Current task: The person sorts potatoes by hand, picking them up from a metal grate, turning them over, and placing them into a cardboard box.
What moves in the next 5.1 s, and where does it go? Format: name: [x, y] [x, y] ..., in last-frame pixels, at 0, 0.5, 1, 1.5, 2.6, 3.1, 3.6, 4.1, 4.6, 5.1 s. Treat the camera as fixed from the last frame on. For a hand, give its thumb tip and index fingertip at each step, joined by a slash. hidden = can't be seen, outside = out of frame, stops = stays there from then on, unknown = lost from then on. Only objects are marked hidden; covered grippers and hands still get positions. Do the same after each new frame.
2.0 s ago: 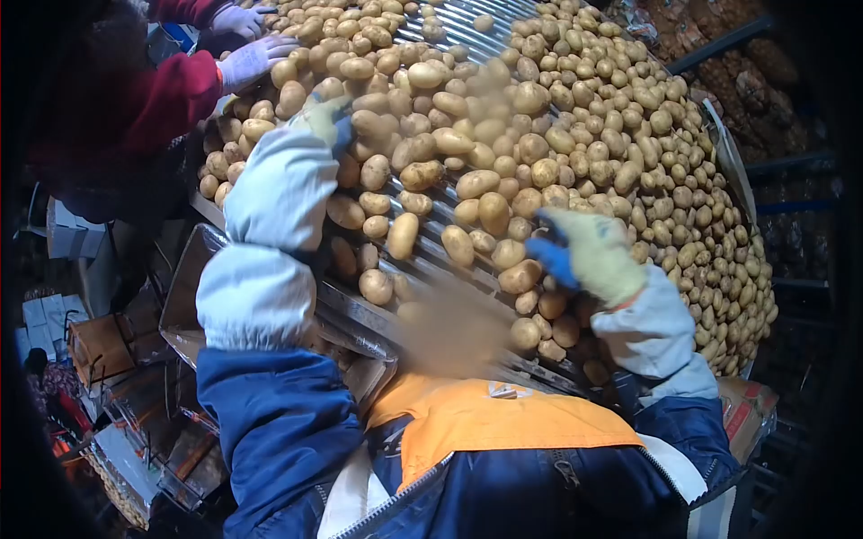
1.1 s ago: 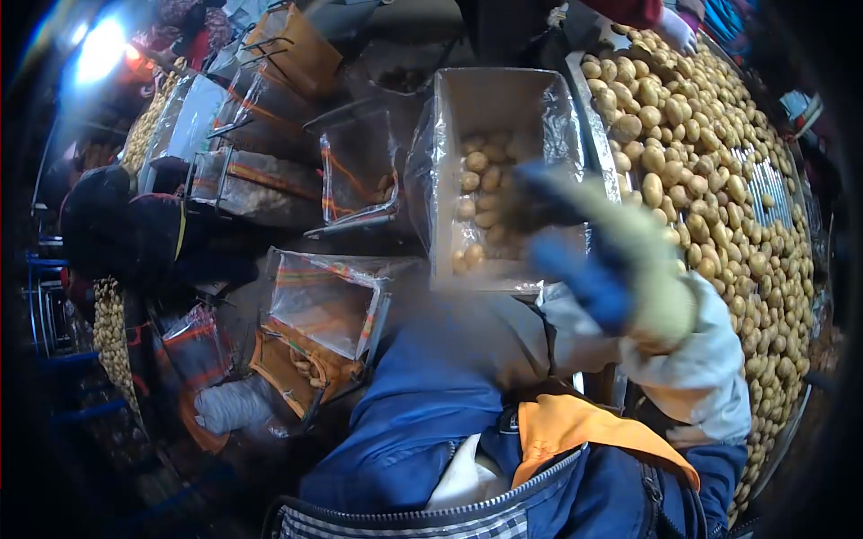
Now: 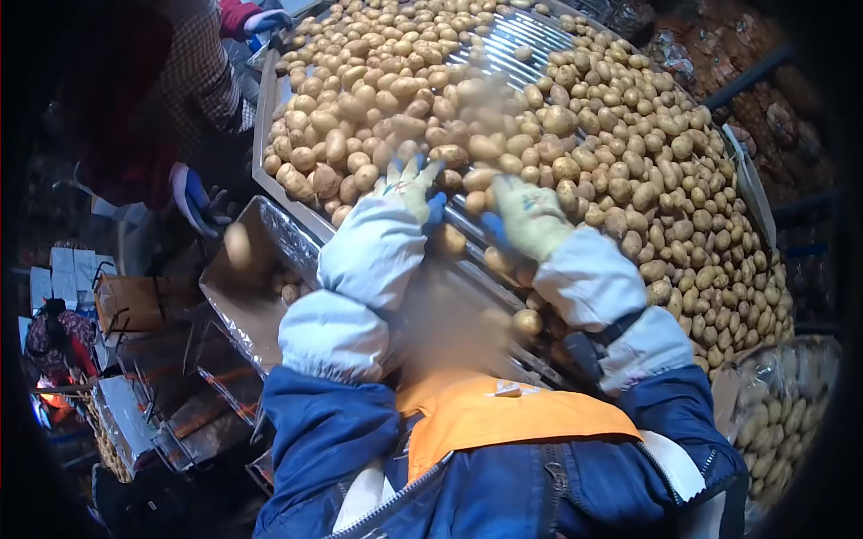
left hand: [428, 207]/[437, 162] [447, 206]/[482, 198] [543, 335]/[594, 284] [596, 214]/[611, 159] [569, 307]/[616, 264] [570, 162]/[596, 116] [526, 80]/[527, 44] [533, 96]/[529, 71] [585, 173]/[580, 149] [500, 202]/[533, 207]
right hand: [496, 213]/[498, 190] [499, 228]/[496, 211] [577, 361]/[638, 331] [582, 252]/[625, 208] [620, 318]/[674, 289] [595, 196]/[607, 150] [573, 81]/[584, 51] [628, 109]/[630, 94] [624, 121]/[619, 104] [560, 217]/[547, 166]

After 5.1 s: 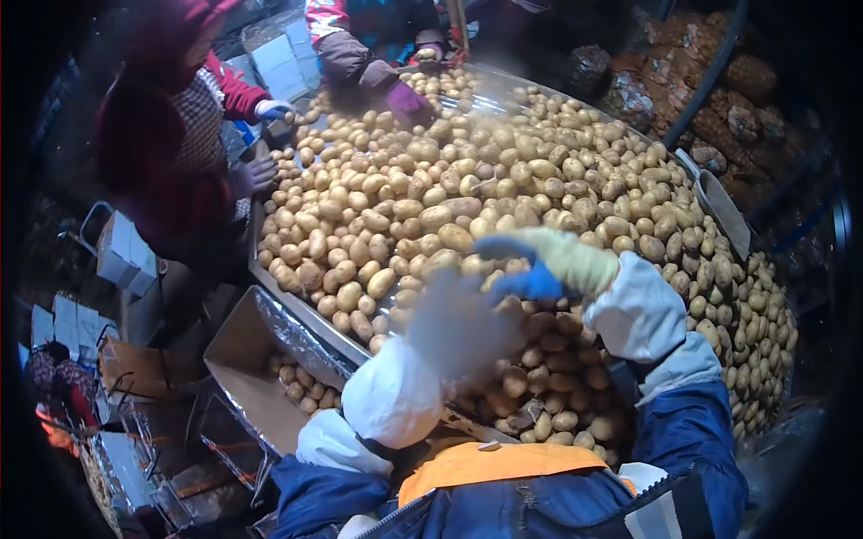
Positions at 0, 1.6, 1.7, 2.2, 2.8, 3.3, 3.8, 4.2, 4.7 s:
round brownish potato: hidden hidden hidden hidden hidden hidden [461, 311] [446, 326] [402, 397]
left hand: [445, 284]/[479, 284] [264, 493]/[247, 488] [296, 451]/[262, 441] [524, 412]/[553, 366] [486, 309]/[507, 265] [422, 223]/[396, 197] [390, 368]/[423, 365] [423, 362]/[430, 340] [411, 425]/[385, 370]
right hand: [497, 289]/[484, 246] [492, 345]/[488, 311] [532, 360]/[533, 317] [534, 438]/[540, 400] [562, 268]/[542, 258] [480, 402]/[466, 393] [458, 336]/[451, 307] [449, 327]/[449, 297] [430, 358]/[411, 325]

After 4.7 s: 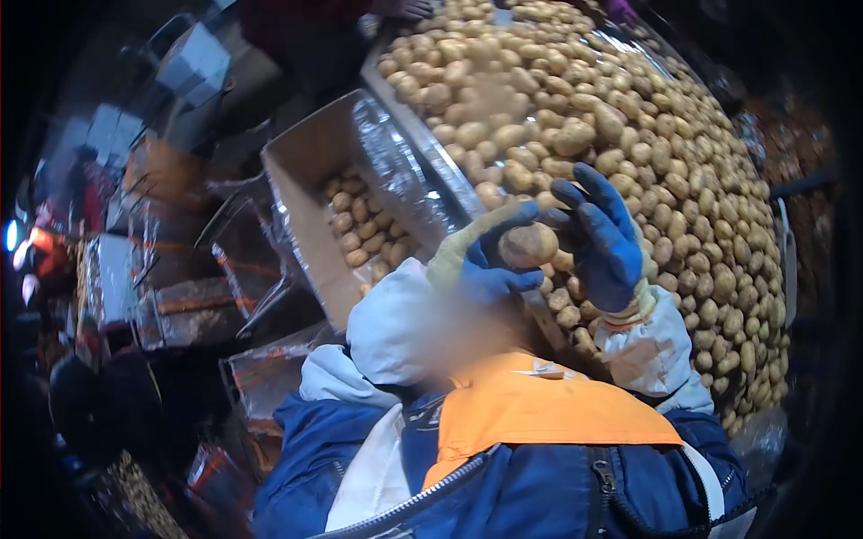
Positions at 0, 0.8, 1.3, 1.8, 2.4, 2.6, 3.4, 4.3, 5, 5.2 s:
large oval potato: hidden hidden hidden hidden hidden hidden hidden [626, 112] [626, 112] [605, 109]
left hand: [522, 282]/[519, 208] [336, 281]/[306, 255] [593, 201]/[630, 163] [630, 135]/[640, 129] [655, 122]/[650, 94] [665, 145]/[657, 107] [674, 192]/[703, 184] [610, 225]/[635, 204] [576, 169]/[580, 130] [611, 172]/[623, 143]
right hand: [591, 212]/[576, 172] [590, 255]/[610, 206] [618, 203]/[627, 170] [642, 140]/[645, 125] [717, 159]/[731, 134] [702, 302]/[740, 272] [701, 198]/[709, 172] [634, 109]/[636, 88] [639, 190]/[648, 185] [656, 194]/[662, 188]

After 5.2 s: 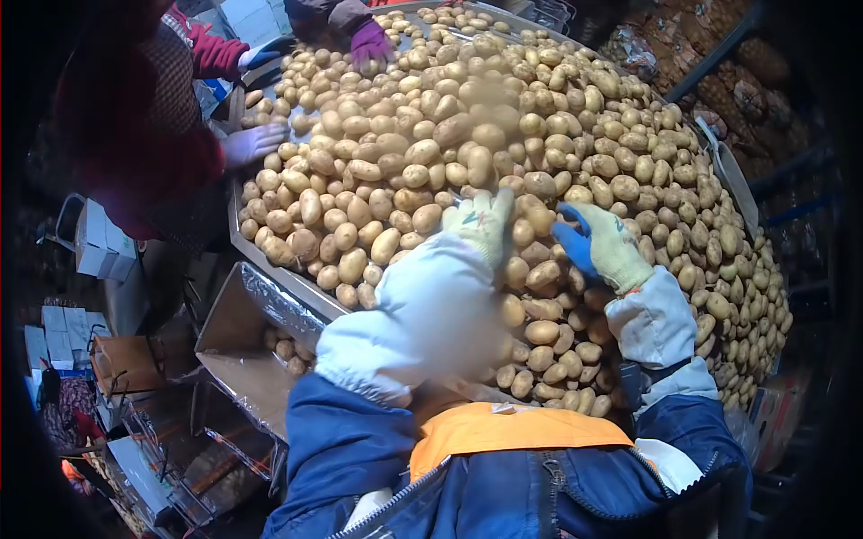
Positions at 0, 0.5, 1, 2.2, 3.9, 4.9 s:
large oval potato: [454, 218] [400, 242] [379, 247] hidden hidden hidden
left hand: [502, 229]/[502, 192] [391, 255]/[419, 251] [380, 284]/[404, 254] [304, 375]/[273, 353] [372, 275]/[432, 266] [351, 363]/[351, 330]
right hand: [558, 232]/[564, 215] [529, 244]/[532, 232] [455, 150]/[447, 129] [503, 332]/[490, 288] [456, 266]/[457, 239] [441, 310]/[449, 308]

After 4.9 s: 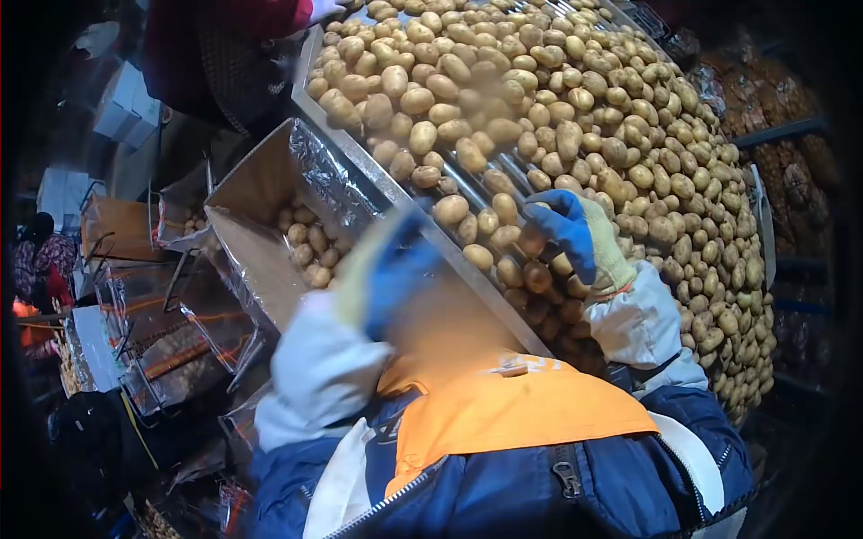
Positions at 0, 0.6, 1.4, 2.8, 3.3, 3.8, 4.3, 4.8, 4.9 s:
oval yellow potato: hidden hidden hidden hidden [465, 152] [436, 122] hidden hidden hidden
long yellow potato: hidden hidden hidden hidden hidden [561, 182] [509, 197] [509, 223] [497, 222]
left hand: [408, 238]/[413, 207] [523, 236]/[522, 198] [481, 247]/[484, 232] [476, 209]/[480, 179] [496, 197]/[500, 166] [440, 120]/[439, 104] [307, 230]/[292, 209] [491, 178]/[516, 192] [484, 183]/[507, 196]
right hand: [531, 206]/[529, 213] [599, 251]/[616, 218] [571, 261]/[569, 242] [616, 201]/[624, 177] [568, 214]/[570, 197] [552, 204]/[542, 172] [511, 216]/[515, 179] [573, 223]/[565, 198] [629, 212]/[631, 199]

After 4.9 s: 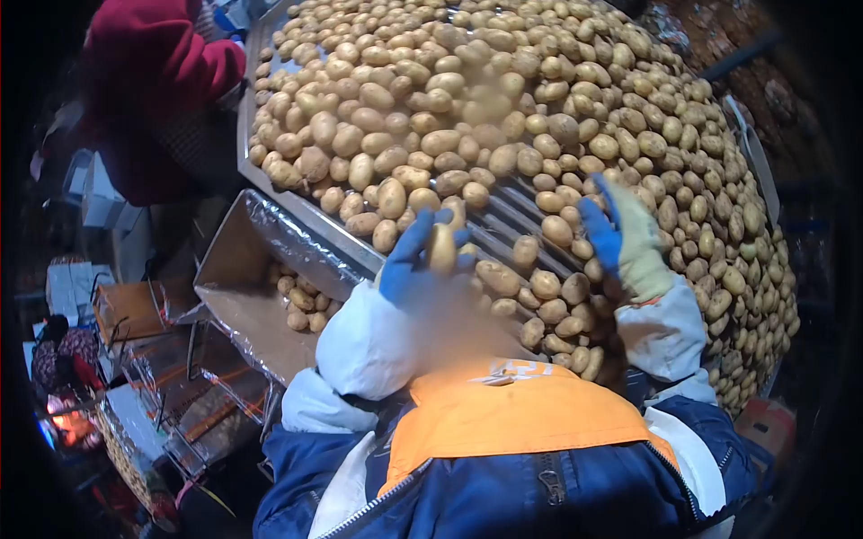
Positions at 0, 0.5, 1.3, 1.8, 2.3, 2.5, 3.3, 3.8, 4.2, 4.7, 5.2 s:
long yellow potato: [441, 248] [422, 253] [392, 262] [372, 280] hidden hidden hidden hidden hidden hidden hidden
round brownish potato: hidden [563, 229] [527, 226] [450, 256] hidden hidden hidden hidden hidden hidden hidden
left hand: [414, 215]/[448, 217] [463, 224]/[469, 192] [375, 225]/[398, 222] [358, 261]/[388, 237] [286, 305]/[262, 291] [409, 280]/[377, 224] [370, 176]/[379, 154] [504, 100]/[490, 62] [510, 136]/[491, 121] [463, 232]/[473, 193] [396, 213]/[389, 176]
right hand: [581, 198]/[586, 180] [474, 219]/[473, 181] [530, 219]/[536, 187] [445, 281]/[447, 227] [467, 249]/[452, 199] [466, 266]/[451, 201] [389, 108]/[362, 82] [523, 58]/[531, 40] [506, 105]/[515, 82] [507, 274]/[494, 226] [505, 256]/[502, 198]

